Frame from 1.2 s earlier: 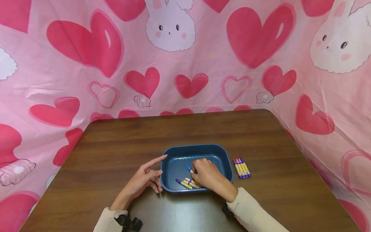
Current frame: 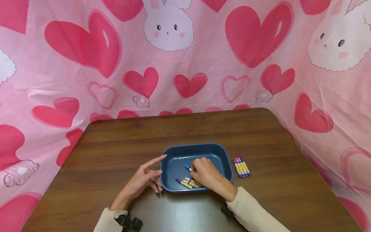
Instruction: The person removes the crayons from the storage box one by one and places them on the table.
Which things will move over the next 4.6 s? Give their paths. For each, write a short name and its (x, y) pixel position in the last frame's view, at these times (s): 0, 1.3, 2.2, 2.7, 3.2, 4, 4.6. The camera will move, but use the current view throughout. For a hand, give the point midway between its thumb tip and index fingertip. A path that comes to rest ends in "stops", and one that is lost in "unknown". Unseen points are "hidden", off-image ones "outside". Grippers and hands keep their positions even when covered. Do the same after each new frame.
blue crayon with yellow wrapper: (191, 170) (210, 162) (244, 155) (247, 164) stops
right hand: (193, 175) (210, 165) (245, 158) (250, 165) (250, 167) (252, 167) (249, 161)

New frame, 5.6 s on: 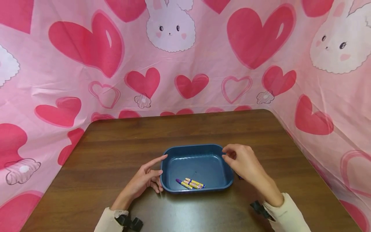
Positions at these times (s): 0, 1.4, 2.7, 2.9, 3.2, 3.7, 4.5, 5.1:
cream crayon with yellow wrapper: (195, 182) (194, 175) (194, 170) (194, 168) (195, 166) (196, 165) (200, 163) (214, 162)
right hand: (223, 156) (193, 182) (195, 173) (194, 172) (195, 169) (195, 167) (200, 166) (214, 165)

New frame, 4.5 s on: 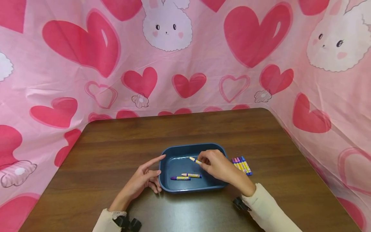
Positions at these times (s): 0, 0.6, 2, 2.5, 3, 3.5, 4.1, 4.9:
cream crayon with yellow wrapper: (198, 162) (212, 161) (250, 163) (249, 165) stops
right hand: (198, 165) (212, 164) (251, 165) (251, 167) (250, 166) (248, 166) (245, 158) (198, 161)

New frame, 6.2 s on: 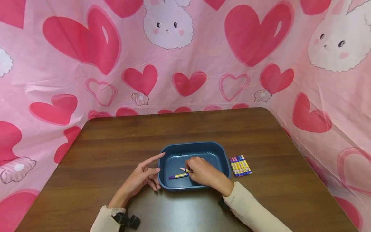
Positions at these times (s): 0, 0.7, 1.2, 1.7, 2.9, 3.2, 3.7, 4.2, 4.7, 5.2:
pale peach crayon with yellow wrapper: (188, 171) (191, 167) (194, 157) (206, 146) (247, 151) (250, 154) (250, 163) stops
right hand: (188, 174) (187, 166) (191, 158) (205, 148) (249, 153) (252, 156) (251, 163) stops

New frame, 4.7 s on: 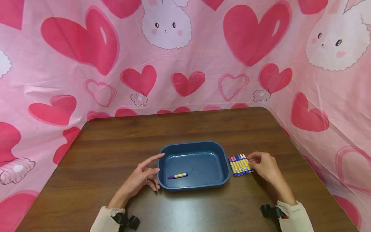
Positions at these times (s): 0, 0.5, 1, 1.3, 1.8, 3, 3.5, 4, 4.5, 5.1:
purple crayon with yellow wrapper: (178, 176) (178, 176) (178, 176) (178, 176) (178, 176) (178, 176) (177, 174) (177, 172) (177, 170) (187, 161)
right hand: (249, 164) (249, 164) (249, 164) (249, 160) (224, 151) (178, 177) (177, 177) (176, 174) (176, 173) (187, 164)

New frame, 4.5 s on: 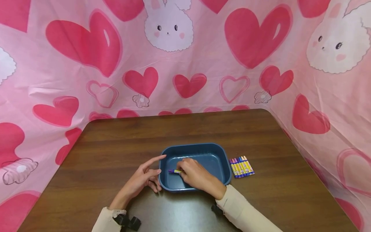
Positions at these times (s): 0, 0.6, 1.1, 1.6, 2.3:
purple crayon with yellow wrapper: (178, 171) (189, 162) (201, 163) (212, 157) hidden
right hand: (177, 174) (188, 165) (200, 165) (213, 161) unknown

